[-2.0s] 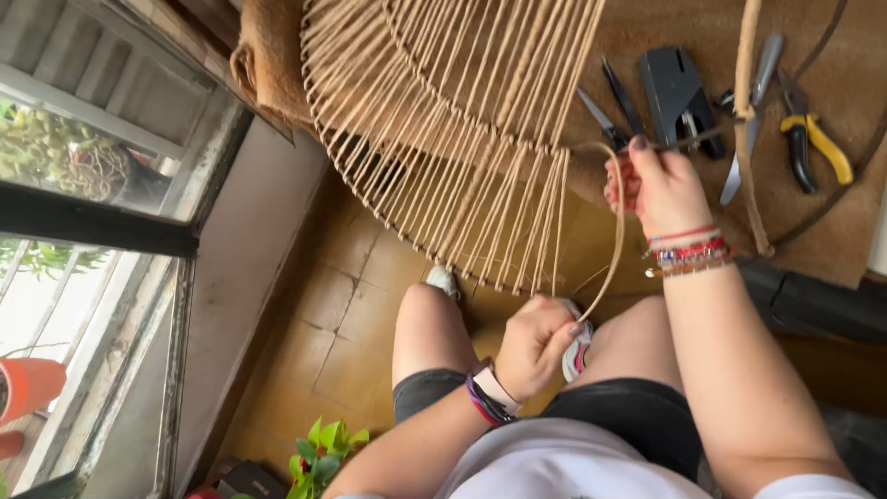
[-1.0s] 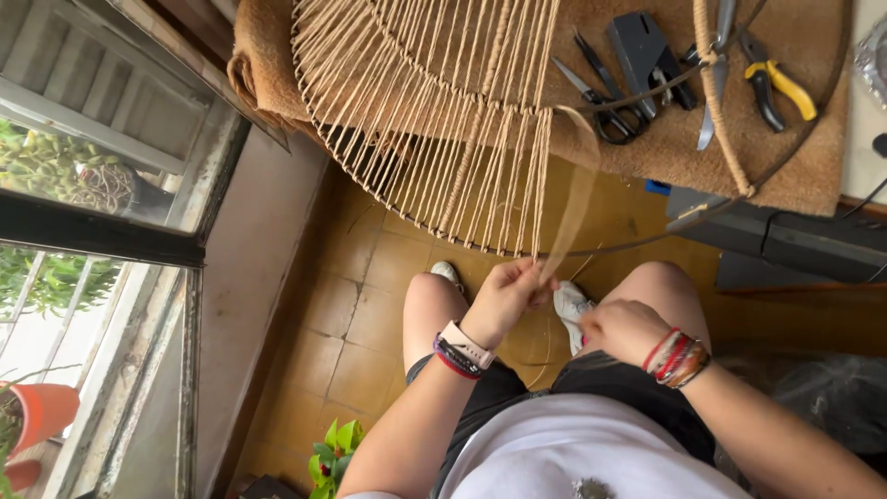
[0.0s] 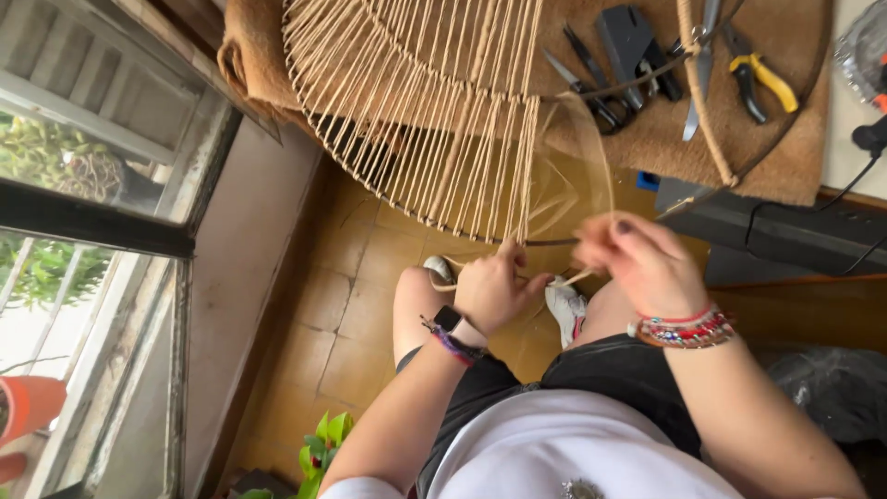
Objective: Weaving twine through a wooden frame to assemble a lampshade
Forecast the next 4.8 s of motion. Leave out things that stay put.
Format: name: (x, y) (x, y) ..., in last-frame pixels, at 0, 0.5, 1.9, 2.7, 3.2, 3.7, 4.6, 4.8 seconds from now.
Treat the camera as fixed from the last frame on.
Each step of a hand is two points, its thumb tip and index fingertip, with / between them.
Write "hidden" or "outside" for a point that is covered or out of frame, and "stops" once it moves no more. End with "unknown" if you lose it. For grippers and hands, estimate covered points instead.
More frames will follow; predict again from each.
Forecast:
long strand of tan twine: (589, 222) (534, 240) (519, 250) (576, 168) (559, 122) (612, 69) (627, 71) (556, 151)
left hand: (549, 278)/(521, 266) (535, 272)/(530, 267) (521, 252)/(538, 273) (544, 201)/(530, 178) (592, 179)/(554, 157) outside (532, 103)/(520, 99) (549, 111)/(564, 125)
right hand: (620, 233)/(588, 234) (556, 314)/(543, 315) (568, 325)/(567, 332) (572, 107)/(570, 110) (532, 68)/(535, 73) outside outside (594, 225)/(607, 250)

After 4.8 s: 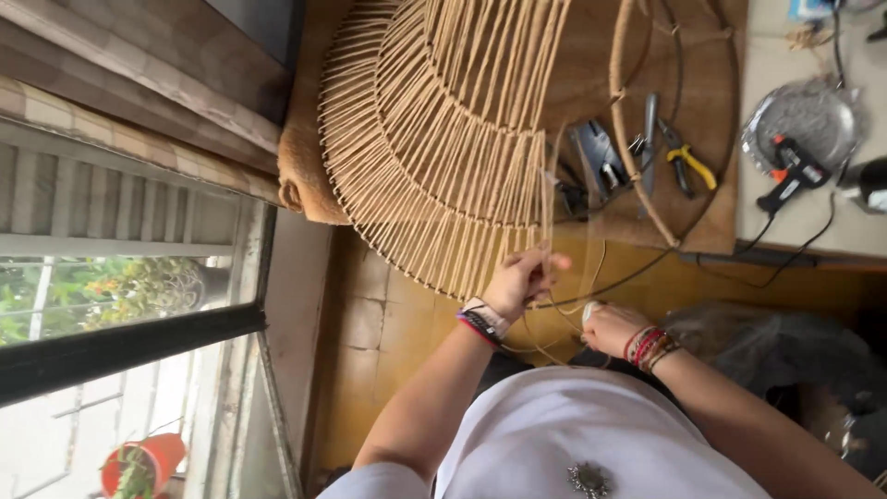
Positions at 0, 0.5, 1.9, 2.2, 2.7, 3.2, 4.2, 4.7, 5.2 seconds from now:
long strand of tan twine: (552, 277) (566, 256) (564, 294) (610, 274) (633, 301) (594, 215) (594, 202) (608, 171) (556, 154)
left hand: (544, 256)/(555, 259) (577, 260)/(590, 265) (565, 275)/(572, 282) (550, 287)/(533, 279) (545, 286)/(527, 272) (547, 295)/(524, 256) (588, 157)/(581, 157) (576, 22)/outside outside
right hand: (582, 325)/(593, 341) (619, 311)/(622, 313) (588, 339)/(588, 345) (649, 226)/(612, 220) (642, 243)/(597, 234) (622, 260)/(601, 259) (545, 137)/(557, 145) outside (568, 63)/(566, 70)

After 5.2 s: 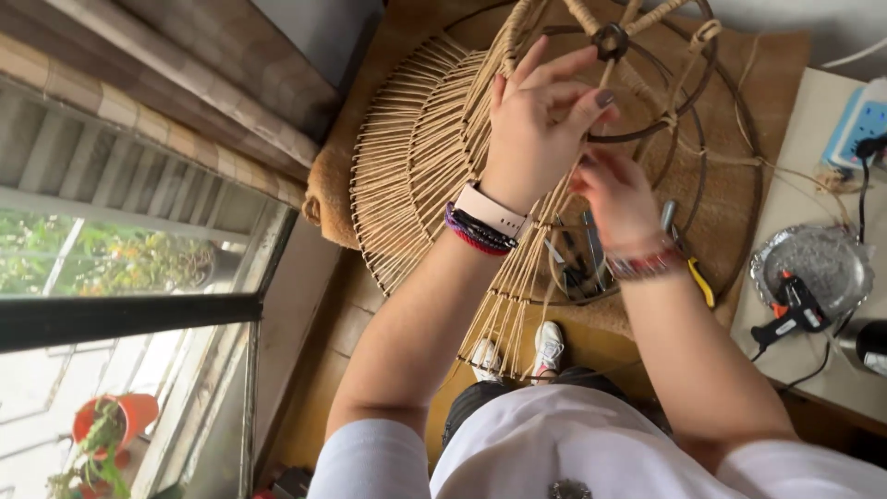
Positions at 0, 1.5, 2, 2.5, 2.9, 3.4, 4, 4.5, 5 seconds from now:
long strand of tan twine: (552, 249) (572, 306) (557, 282) (581, 316) (598, 281) (650, 277) (625, 275) (621, 280) (608, 151)
left hand: (610, 103)/(616, 115) (564, 299)/(567, 302) (561, 300)/(571, 310) (567, 312)/(559, 303) (563, 307)/(568, 307) (561, 302)/(544, 290) (549, 301)/(540, 264) (544, 274)/(571, 220) (639, 186)/(616, 151)
right hand: (583, 167)/(580, 172) (566, 369)/(565, 380) (571, 387)/(566, 395) (583, 366)/(574, 370) (575, 383)/(576, 393) (581, 362)/(568, 376) (632, 334)/(597, 305) (635, 270)/(618, 256) (601, 122)/(588, 127)

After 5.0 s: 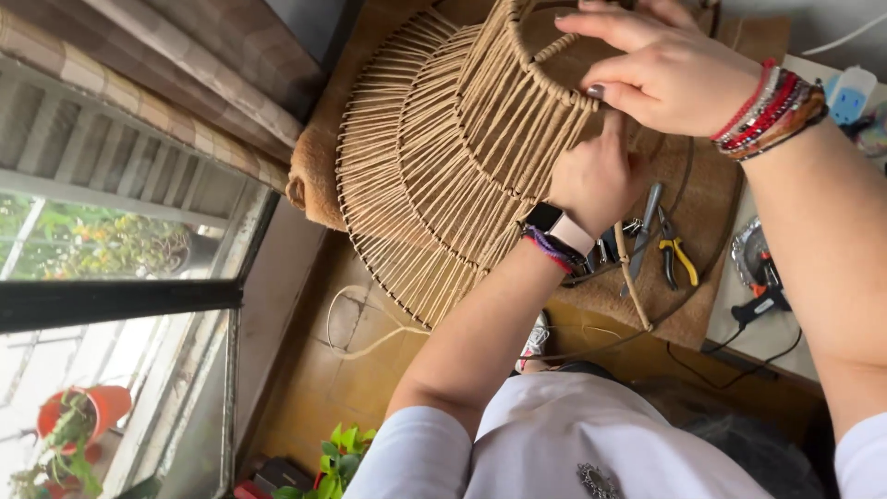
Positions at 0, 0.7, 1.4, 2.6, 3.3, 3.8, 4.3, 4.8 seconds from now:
long strand of tan twine: (610, 118) (620, 161) (663, 229) (581, 237) (566, 250) (615, 277) (584, 263) (557, 240)
left hand: (639, 155)/(616, 120) (586, 215)/(616, 180) (558, 225)/(580, 235) (558, 262)/(588, 266) (566, 279)/(561, 310) (578, 291)/(564, 317) (559, 282)/(547, 306) (557, 292)/(542, 297)
right hand: (606, 84)/(591, 91) (622, 209)/(648, 205) (790, 47)/(752, 109) (587, 327)/(581, 339) (590, 328)/(588, 331) (575, 347)/(568, 342) (582, 325)/(567, 319) (585, 306)/(576, 255)

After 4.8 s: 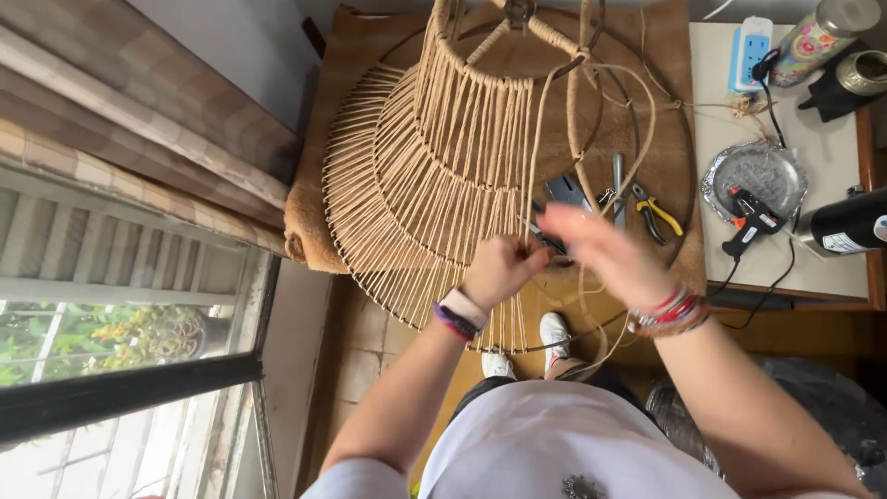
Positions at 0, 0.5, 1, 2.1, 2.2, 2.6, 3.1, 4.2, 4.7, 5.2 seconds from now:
long strand of tan twine: (532, 208) (522, 194) (547, 217) (566, 216) (563, 211) (544, 229) (537, 184) (541, 210) (530, 200) (570, 219)
left hand: (547, 257)/(536, 267) (531, 238)/(525, 263) (537, 246)/(527, 276) (548, 244)/(537, 265) (542, 242)/(524, 264) (541, 232)/(557, 261) (519, 235)/(533, 251) (521, 204)/(541, 218) (531, 192)/(544, 191) (536, 237)/(536, 222)
right hand: (571, 254)/(551, 213) (526, 105)/(538, 130) (548, 256)/(545, 251) (572, 142)/(553, 153) (579, 124)/(561, 140) (548, 283)/(548, 295) (528, 61)/(532, 99) (539, 181)/(524, 176) (523, 195)/(536, 205) (559, 175)/(550, 173)

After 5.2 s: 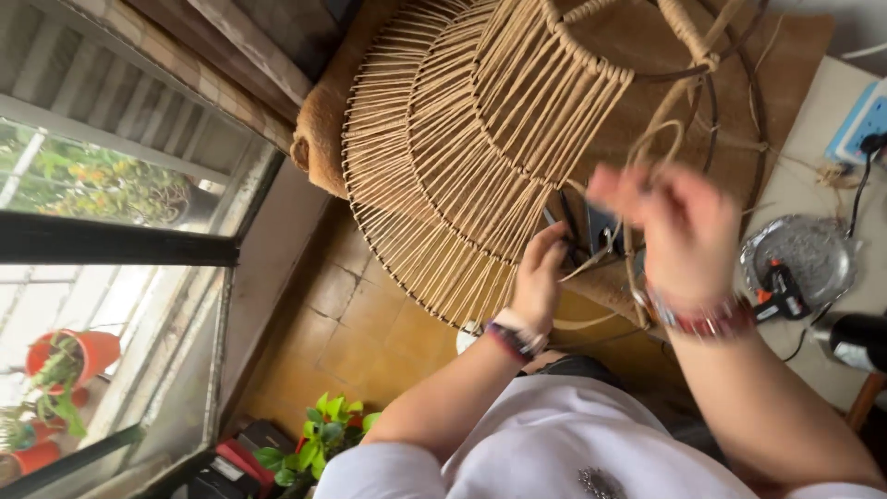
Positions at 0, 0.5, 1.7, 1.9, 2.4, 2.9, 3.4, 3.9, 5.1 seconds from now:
long strand of tan twine: (610, 243) (594, 297) (591, 306) (558, 318) (564, 302) (561, 298) (584, 282) (544, 328) (555, 314)
left hand: (561, 242)/(567, 224) (531, 262)/(538, 284) (541, 301)/(522, 302) (545, 302)/(548, 325) (548, 307)/(540, 333) (542, 305)/(535, 317) (537, 302)/(525, 309) (527, 291)/(515, 287) (528, 280)/(531, 278)
right hand: (624, 196)/(615, 188) (627, 356)/(614, 346) (662, 276)/(641, 272) (563, 352)/(555, 361) (565, 345)/(556, 346) (591, 332)/(583, 344) (616, 308)/(602, 302) (596, 325)/(580, 312) (561, 272)/(555, 269)

